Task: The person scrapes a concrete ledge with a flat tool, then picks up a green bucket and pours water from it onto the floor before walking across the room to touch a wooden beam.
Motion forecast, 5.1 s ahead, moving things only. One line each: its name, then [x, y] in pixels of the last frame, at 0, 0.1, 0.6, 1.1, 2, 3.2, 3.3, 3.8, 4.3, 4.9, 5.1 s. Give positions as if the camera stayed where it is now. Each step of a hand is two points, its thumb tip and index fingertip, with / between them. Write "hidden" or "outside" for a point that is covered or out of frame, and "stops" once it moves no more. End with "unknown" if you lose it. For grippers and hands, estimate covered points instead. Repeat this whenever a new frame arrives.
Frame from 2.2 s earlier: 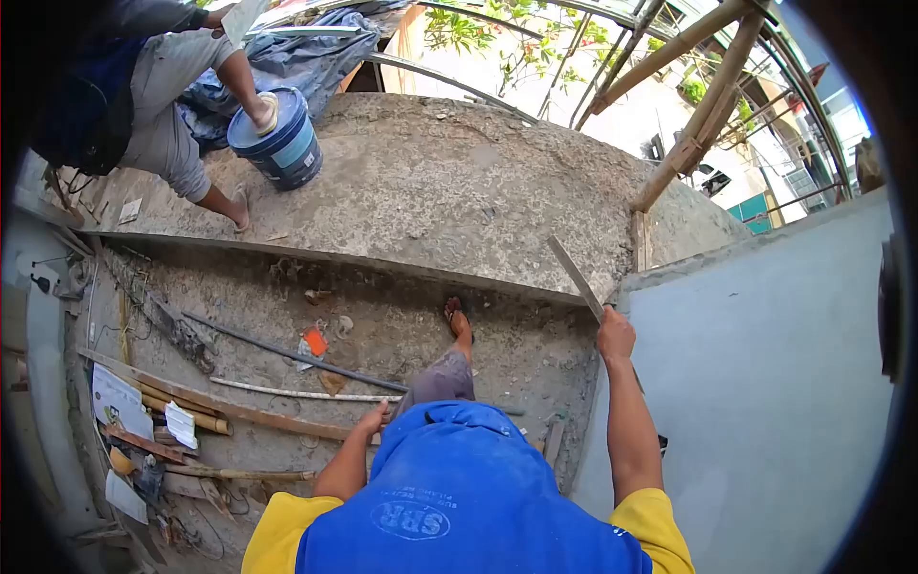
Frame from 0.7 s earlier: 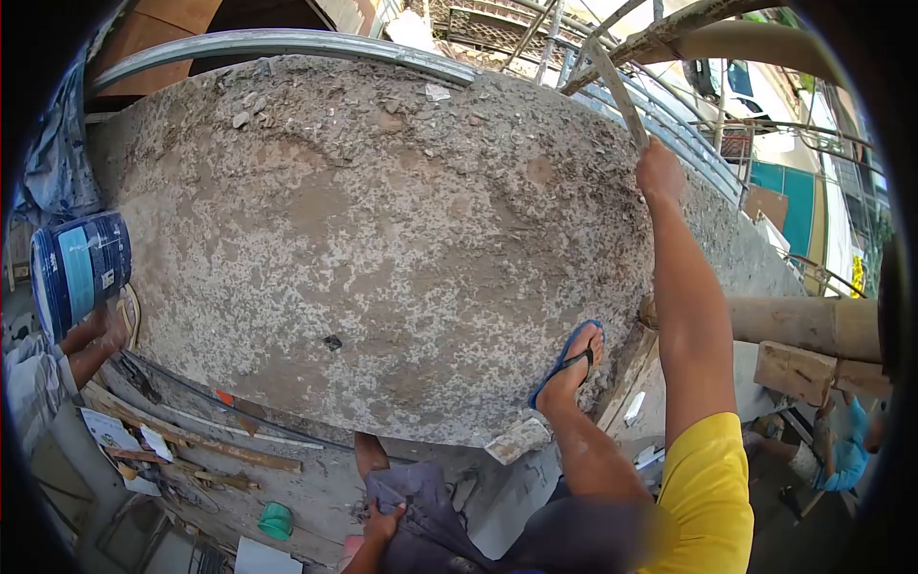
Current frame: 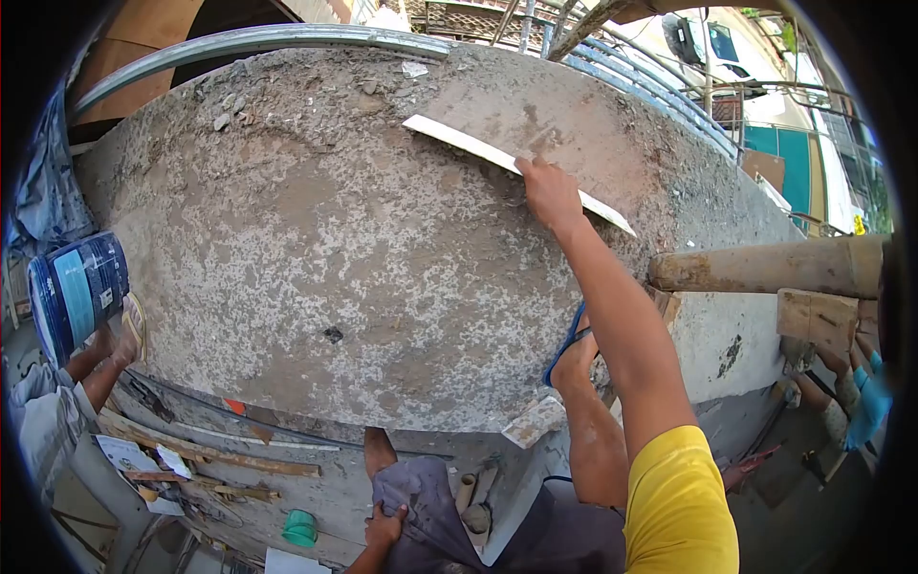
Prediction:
long white flat scraping strip: [522, 165] [509, 176] [484, 182] [357, 301] [316, 327] [306, 368] [284, 365] [349, 320] [197, 340] [234, 188] [307, 106]
left hand: [407, 507]/[377, 502] [402, 509]/[374, 504] [391, 517]/[367, 511] [375, 525]/[355, 517] [374, 529]/[353, 518] [378, 533]/[361, 524] [379, 534]/[362, 525] [367, 532]/[345, 520] [332, 527]/[312, 513] [317, 488]/[301, 479] [304, 471]/[289, 469]
right hand: [533, 176]/[526, 171] [523, 185]/[515, 178] [492, 191]/[481, 178] [363, 306]/[362, 298] [319, 336]/[319, 327] [301, 373]/[308, 363] [280, 373]/[285, 362] [340, 321]/[349, 305] [200, 349]/[203, 342] [240, 203]/[237, 180] [322, 125]/[313, 95]

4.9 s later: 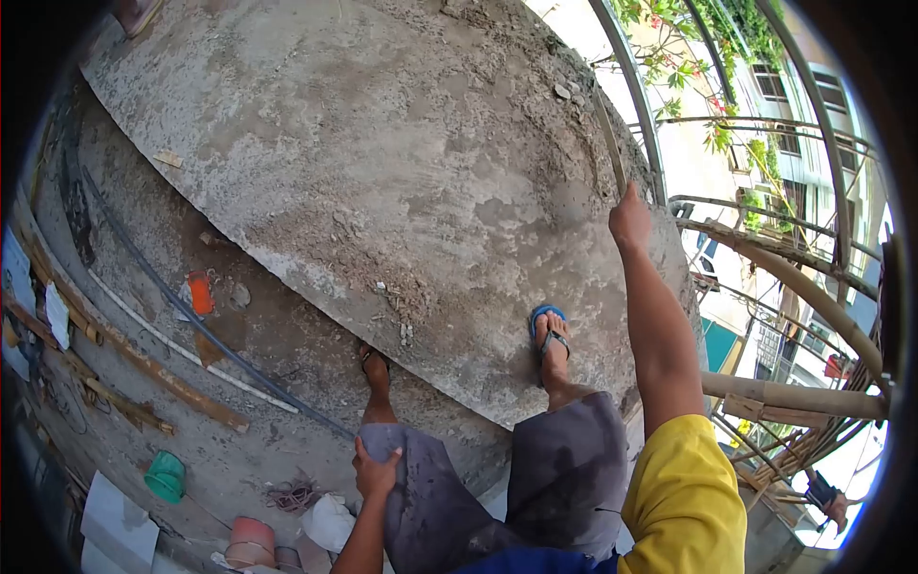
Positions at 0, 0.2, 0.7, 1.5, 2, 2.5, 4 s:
long white flat scraping strip: [622, 187] [651, 188] [643, 185] [582, 190] [572, 147] [540, 124] [457, 40]
left hand: [398, 453]/[353, 438] [376, 429]/[337, 422] [376, 415]/[345, 421] [384, 425]/[361, 434] [386, 435]/[367, 444] [388, 430]/[368, 438] [407, 432]/[388, 439]
right hand: [624, 202]/[627, 186] [654, 208]/[658, 188] [646, 201]/[642, 178] [597, 200]/[590, 181] [578, 145]/[577, 133] [547, 122]/[543, 115] [463, 42]/[455, 35]

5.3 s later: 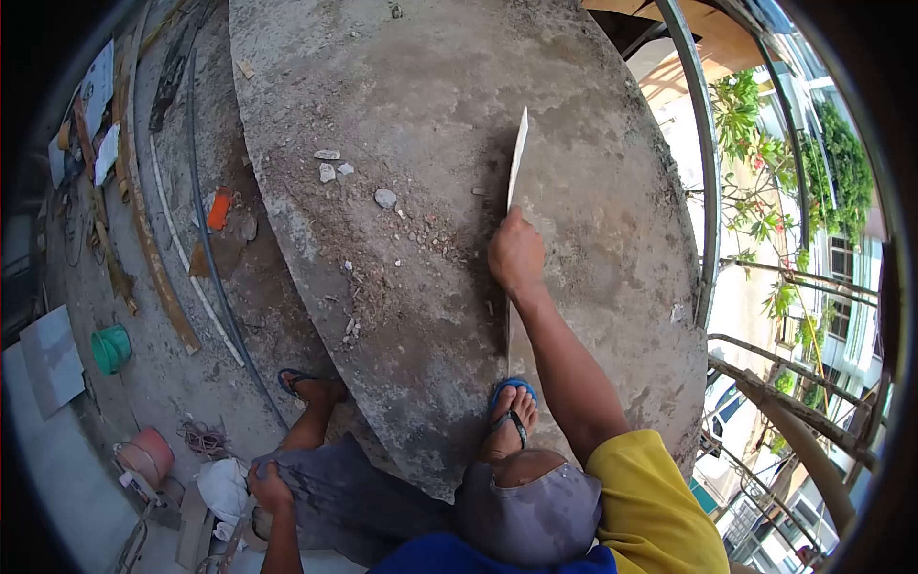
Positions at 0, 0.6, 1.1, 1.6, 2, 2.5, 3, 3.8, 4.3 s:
long white flat scraping strip: [511, 218] [508, 200] [309, 232] [413, 124] [279, 207] [415, 226] [252, 286] [324, 285] [326, 274]
left hand: [270, 464]/[255, 465] [287, 479]/[273, 480] [287, 495]/[275, 498] [299, 511]/[289, 514] [299, 512]/[290, 516] [293, 506]/[284, 508] [294, 497]/[282, 499] [298, 503]/[288, 507] [298, 502]/[288, 505]
right hand: [510, 225]/[514, 222] [505, 194]/[511, 190] [291, 217]/[302, 218] [390, 104]/[403, 99] [257, 202]/[266, 197] [407, 224]/[412, 211] [240, 282]/[243, 272] [314, 277]/[311, 277] [314, 275]/[309, 276]

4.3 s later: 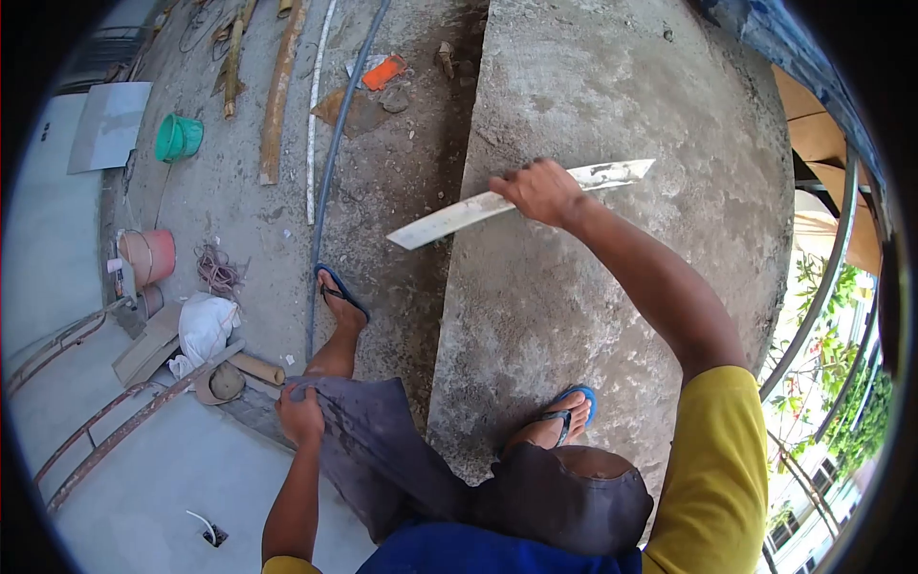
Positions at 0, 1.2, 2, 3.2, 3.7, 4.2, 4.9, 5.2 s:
long white flat scraping strip: [519, 195] [562, 169] [626, 169] [763, 306] [749, 275] [746, 292] [788, 259] [778, 196]
left hand: [309, 390]/[293, 386] [319, 379]/[300, 375] [314, 366]/[293, 360] [336, 349]/[313, 329] [617, 176]/[610, 130] [538, 304]/[553, 292] [547, 295]/[563, 288] [542, 286]/[559, 280]
right hand: [510, 187]/[498, 185] [562, 169]/[566, 161] [626, 179]/[626, 176] [781, 293]/[773, 292] [761, 267]/[759, 262] [746, 294]/[750, 289] [794, 255]/[801, 257] [790, 185]/[785, 194]

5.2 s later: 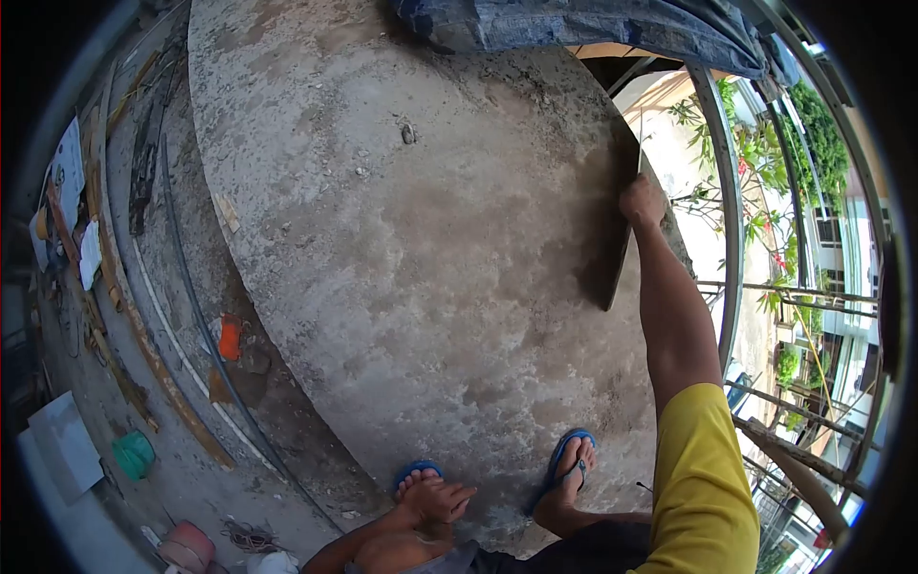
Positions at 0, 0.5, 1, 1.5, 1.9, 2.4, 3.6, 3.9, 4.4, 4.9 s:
long white flat scraping strip: [631, 198] [417, 154] [550, 93] [431, 114] [356, 178] [384, 270] [359, 70] [406, 183] [309, 144] [230, 193]
left hand: [464, 504]/[472, 491] [459, 505]/[474, 491] [458, 507]/[473, 488] [457, 511]/[472, 492] [458, 509]/[473, 491] [473, 495]/[465, 462] [343, 79]/[322, 69] [400, 208]/[386, 191] [298, 166]/[285, 159] [232, 217]/[220, 216]
right hand: [638, 177]/[637, 184] [422, 157]/[420, 157] [546, 86]/[544, 82] [427, 100]/[421, 99] [340, 162]/[345, 167] [391, 281]/[386, 255] [555, 369]/[555, 347] [509, 367]/[507, 347] [631, 423]/[628, 410] [640, 472]/[640, 461]

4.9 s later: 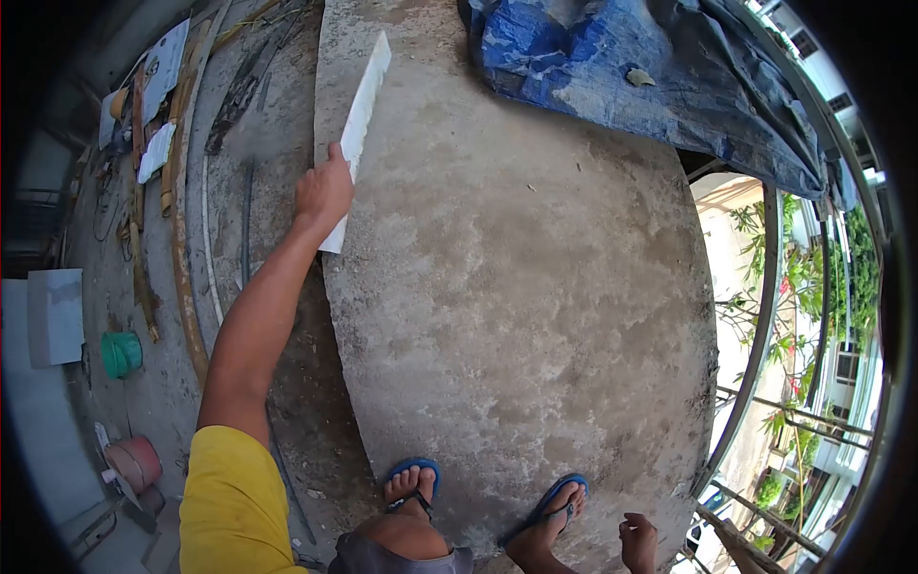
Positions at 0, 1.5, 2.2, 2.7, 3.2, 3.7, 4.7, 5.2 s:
long white flat scraping strip: [351, 143] [322, 161] [262, 270] [287, 274] [615, 387] [647, 478] [674, 542] [667, 544]
left hand: [345, 165]/[333, 159] [316, 191]/[297, 175] [258, 275]/[242, 268] [284, 301]/[266, 287] [536, 425]/[551, 398] [587, 441]/[618, 413] [573, 424]/[595, 396] [615, 419]/[628, 388]
right hand: [625, 527]/[627, 518] [624, 511]/[625, 503] [630, 507]/[632, 497] [624, 508]/[626, 497] [620, 412]/[622, 391] [649, 481]/[649, 479] [674, 553]/[677, 545] [669, 557]/[674, 546]

